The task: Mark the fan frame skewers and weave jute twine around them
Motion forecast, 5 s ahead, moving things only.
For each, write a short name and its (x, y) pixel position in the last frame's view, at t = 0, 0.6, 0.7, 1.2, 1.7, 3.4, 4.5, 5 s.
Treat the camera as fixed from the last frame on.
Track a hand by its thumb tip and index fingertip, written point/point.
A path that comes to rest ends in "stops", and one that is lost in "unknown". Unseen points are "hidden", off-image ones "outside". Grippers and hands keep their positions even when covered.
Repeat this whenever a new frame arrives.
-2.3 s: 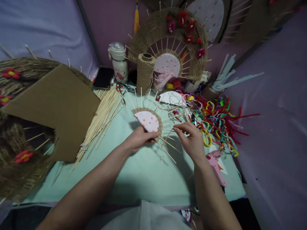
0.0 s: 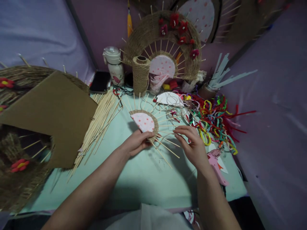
small fan frame with skewers: (145, 123) (145, 122) (144, 121) (140, 119) (139, 119) (141, 120) stops
pink hot glue gun: (215, 165) (215, 165) (215, 165) (213, 161) (225, 159) (180, 150) (228, 157) (214, 161)
left hand: (156, 134)/(157, 132) (155, 133)/(159, 134) (155, 132)/(158, 133) (155, 130)/(155, 129) (153, 129)/(151, 129) (154, 131)/(153, 131) (153, 129)/(152, 128) (154, 129)/(153, 128)
right hand: (177, 135)/(174, 133) (187, 141)/(177, 139) (193, 143)/(184, 137) (208, 167)/(216, 162) (222, 164)/(215, 160) (176, 152)/(171, 159) (219, 158)/(214, 154) (213, 159)/(220, 157)

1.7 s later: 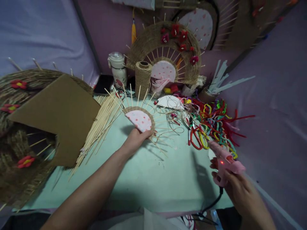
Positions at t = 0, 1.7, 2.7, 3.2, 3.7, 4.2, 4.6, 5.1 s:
small fan frame with skewers: (141, 120) (143, 122) (142, 121) (143, 122) (147, 124) (148, 125) (149, 126) (146, 124)
jute twine strand: (169, 133) (169, 133) (169, 133) (169, 133) (168, 141) (166, 141) (165, 144) (164, 139)
pink hot glue gun: (224, 162) (179, 151) (228, 160) (214, 165) (215, 167) stops
left hand: (154, 131)/(152, 131) (155, 133)/(154, 133) (154, 131)/(153, 130) (155, 131)/(154, 129) (159, 135)/(157, 134) (158, 136)/(157, 136) (159, 138)/(157, 137) (156, 135)/(155, 134)
right hand: (222, 168)/(215, 163) (175, 154)/(171, 160) (219, 161)/(215, 158) (214, 163)/(220, 160) (171, 140)/(171, 139) (169, 139)/(170, 142) (167, 138)/(171, 143) (169, 134)/(176, 142)

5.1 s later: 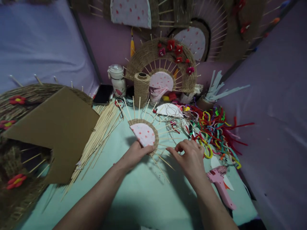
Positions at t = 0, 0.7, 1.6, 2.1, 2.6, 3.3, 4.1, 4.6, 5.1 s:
small fan frame with skewers: (145, 134) (141, 132) (150, 137) (149, 137) (150, 138) (145, 135) (150, 129) (151, 135) (152, 125)
jute twine strand: (164, 150) (167, 146) (169, 150) (169, 151) (170, 151) (169, 147) (168, 145) (169, 142) (161, 135)
left hand: (155, 146)/(154, 144) (149, 141)/(148, 138) (155, 151)/(156, 143) (156, 152)/(156, 145) (156, 154)/(156, 146) (151, 146)/(150, 144) (149, 137)/(146, 124) (147, 143)/(146, 134) (152, 135)/(152, 129)
right hand: (169, 145)/(176, 153) (179, 150)/(179, 152) (171, 148)/(170, 153) (173, 148)/(173, 154) (174, 148)/(174, 155) (179, 150)/(180, 145) (179, 146)/(175, 144) (181, 148)/(178, 139) (190, 151)/(192, 141)

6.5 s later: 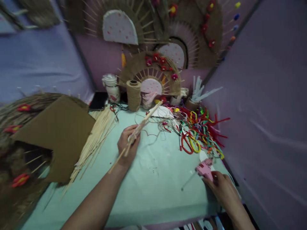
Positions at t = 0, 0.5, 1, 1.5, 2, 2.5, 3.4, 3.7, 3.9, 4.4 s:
small fan frame with skewers: (137, 132) (136, 130) (135, 130) (135, 130) (134, 130) (134, 130) (135, 131) (137, 132) (138, 132) (144, 134)
pink hot glue gun: (206, 171) (200, 158) (175, 151) (168, 152) (164, 151) (163, 151) (164, 151) (170, 149) (191, 150) (208, 170)
left hand: (138, 134)/(136, 131) (138, 137)/(137, 132) (137, 136)/(136, 133) (135, 136)/(135, 132) (135, 136)/(135, 133) (135, 136)/(135, 133) (137, 136)/(136, 133) (138, 138)/(138, 134) (140, 140)/(139, 135) (142, 141)/(144, 137)
right hand: (204, 176)/(209, 173) (194, 163)/(188, 159) (169, 152)/(167, 151) (163, 152)/(163, 149) (160, 152)/(160, 150) (159, 152)/(160, 154) (160, 151)/(160, 147) (165, 150)/(166, 148) (184, 153)/(185, 149) (209, 174)/(215, 171)

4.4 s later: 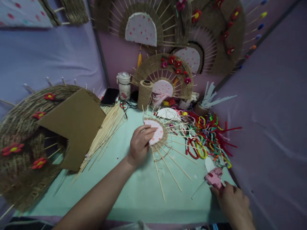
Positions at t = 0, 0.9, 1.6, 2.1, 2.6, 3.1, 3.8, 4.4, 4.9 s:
small fan frame with skewers: (157, 134) (154, 136) (153, 135) (152, 135) (151, 134) (153, 135) (156, 139) (147, 131) (149, 134)
jute twine strand: (169, 150) (164, 154) (169, 153) (175, 148) (177, 147) (177, 150) (170, 152) (171, 136) (162, 147)
left hand: (155, 140)/(157, 136) (151, 143)/(153, 139) (151, 142)/(153, 138) (151, 141)/(152, 136) (151, 141)/(151, 136) (153, 143)/(153, 137) (153, 146)/(157, 141) (147, 137)/(147, 132) (147, 139)/(149, 134)
right hand: (215, 182)/(221, 181) (167, 154)/(164, 159) (175, 156)/(177, 151) (189, 156)/(191, 156) (191, 158)/(193, 153) (187, 149)/(186, 149) (173, 142)/(173, 144) (183, 144)/(183, 141) (165, 144)/(164, 145)

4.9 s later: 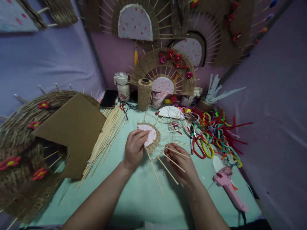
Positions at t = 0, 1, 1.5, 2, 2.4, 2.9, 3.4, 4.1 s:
right hand: (168, 147)/(167, 147) (170, 146)/(175, 154) (166, 147)/(165, 146) (168, 147)/(166, 147) stops

